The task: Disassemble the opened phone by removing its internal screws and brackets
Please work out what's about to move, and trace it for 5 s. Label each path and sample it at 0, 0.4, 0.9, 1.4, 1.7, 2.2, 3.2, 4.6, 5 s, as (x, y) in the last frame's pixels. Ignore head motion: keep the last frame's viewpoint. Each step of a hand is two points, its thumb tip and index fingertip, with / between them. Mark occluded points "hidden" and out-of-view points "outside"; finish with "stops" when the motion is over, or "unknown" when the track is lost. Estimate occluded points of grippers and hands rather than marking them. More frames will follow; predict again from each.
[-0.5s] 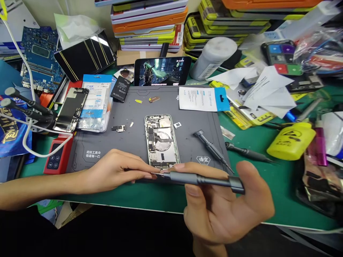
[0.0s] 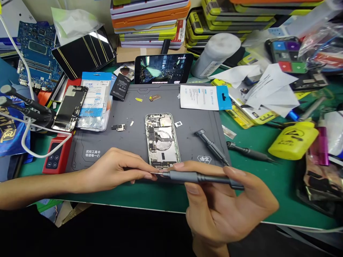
left hand: (151, 178)/(162, 173) (152, 181)/(163, 175) (153, 183)/(165, 178) (154, 182)/(167, 180) (153, 185)/(167, 180) (153, 186)/(166, 183) (153, 188)/(165, 187) stops
right hand: (179, 180)/(228, 170) (180, 180)/(232, 166) (183, 181)/(227, 164) (186, 179)/(236, 161) (187, 179)/(234, 158) (186, 179)/(231, 158) (185, 179)/(223, 154) stops

